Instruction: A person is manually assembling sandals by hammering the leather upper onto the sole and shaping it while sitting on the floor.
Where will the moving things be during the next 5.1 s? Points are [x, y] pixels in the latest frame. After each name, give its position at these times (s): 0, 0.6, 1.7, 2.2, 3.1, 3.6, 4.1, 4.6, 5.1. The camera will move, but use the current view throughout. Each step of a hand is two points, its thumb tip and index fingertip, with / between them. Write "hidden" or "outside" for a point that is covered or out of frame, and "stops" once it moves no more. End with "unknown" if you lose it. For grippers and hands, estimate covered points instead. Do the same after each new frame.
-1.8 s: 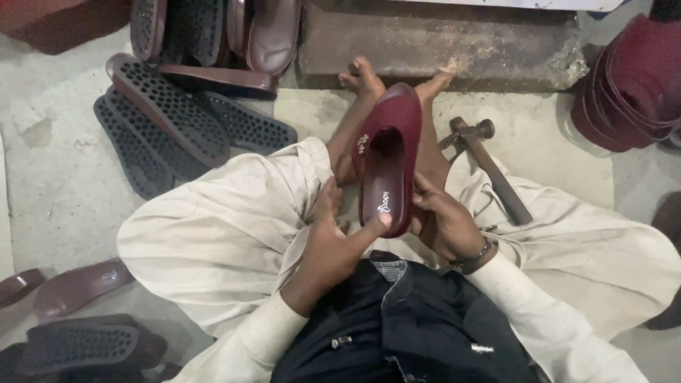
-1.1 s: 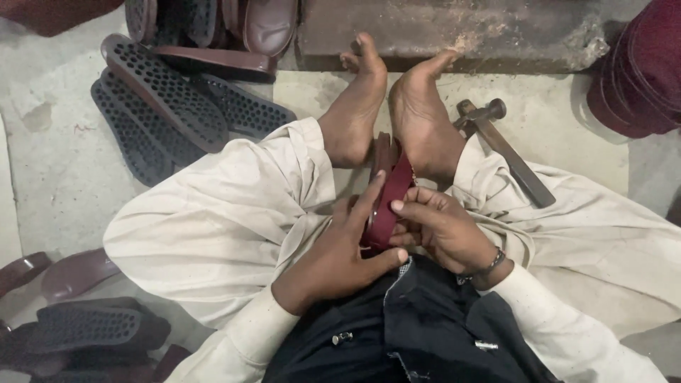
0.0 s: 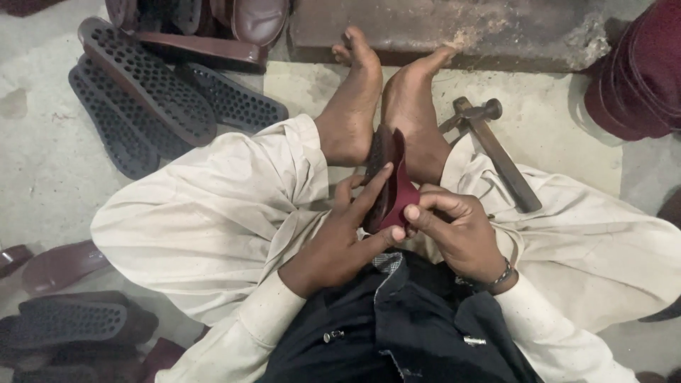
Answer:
maroon sandal with gold ornament: [390, 186] [398, 189] [389, 185] [388, 186] [380, 193] [378, 190] [380, 181] [379, 176] [377, 174]
left hand: [402, 236]/[388, 165] [408, 235]/[394, 168] [388, 229]/[374, 177] [387, 224]/[374, 176] [381, 192]/[374, 152] [371, 203]/[372, 154] [375, 195]/[377, 148] [385, 151]/[385, 109] [386, 151]/[384, 114]
right hand: [408, 214]/[410, 232] [416, 202]/[420, 217] [395, 188]/[399, 196] [390, 186]/[398, 194] [395, 170]/[406, 189] [401, 144]/[397, 126] [401, 132]/[398, 124] [399, 127]/[394, 121] [396, 126]/[394, 117]

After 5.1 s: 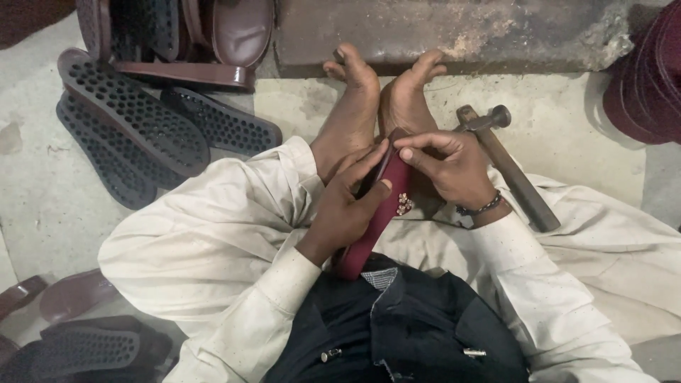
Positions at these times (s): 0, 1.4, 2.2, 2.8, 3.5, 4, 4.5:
maroon sandal with gold ornament: [381, 204] [433, 247] [323, 194] [353, 231] [352, 226] [313, 202] [301, 295]
wooden-handled hammer: [504, 162] [504, 162] [504, 145] [347, 222] [353, 212] [308, 290] [492, 163]
left hand: [389, 181]/[385, 140] [446, 246]/[437, 220] [340, 223]/[301, 170] [351, 243]/[356, 204] [347, 224]/[358, 191] [370, 260]/[340, 189] [295, 219]/[256, 155]
right hand: [399, 150]/[397, 141] [439, 240]/[501, 239] [505, 171]/[511, 149] [372, 248]/[365, 184] [373, 294]/[351, 213] [340, 289]/[313, 267] [470, 257]/[461, 210]

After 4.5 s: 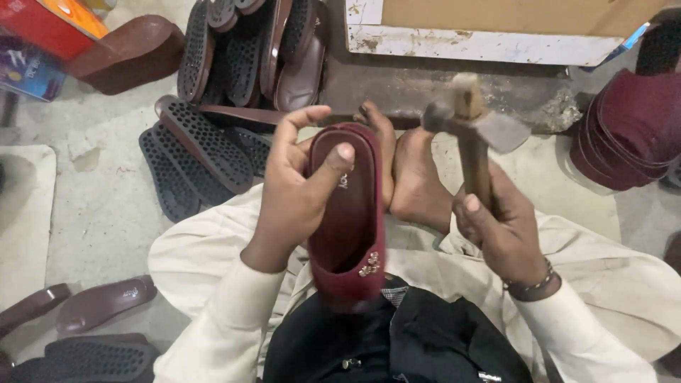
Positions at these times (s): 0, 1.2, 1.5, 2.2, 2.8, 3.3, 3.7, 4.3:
maroon sandal with gold ornament: [347, 216] [345, 264] [330, 269] [334, 259] [364, 277] [405, 303] [334, 234] [323, 149]
wooden-handled hammer: [473, 149] [334, 263] [324, 326] [458, 279] [457, 230] [453, 147] [455, 226] [443, 248]
left hand: [352, 152]/[330, 119] [330, 188]/[337, 180] [304, 197]/[313, 191] [310, 181]/[306, 169] [379, 193]/[375, 181] [449, 224]/[416, 153] [303, 151]/[306, 154] [346, 143]/[339, 145]
right hand: [463, 201]/[455, 179] [355, 285]/[332, 225] [354, 336]/[327, 286] [417, 271]/[411, 243] [409, 223]/[420, 207] [419, 204]/[449, 202] [424, 202]/[423, 200] [400, 230]/[416, 211]

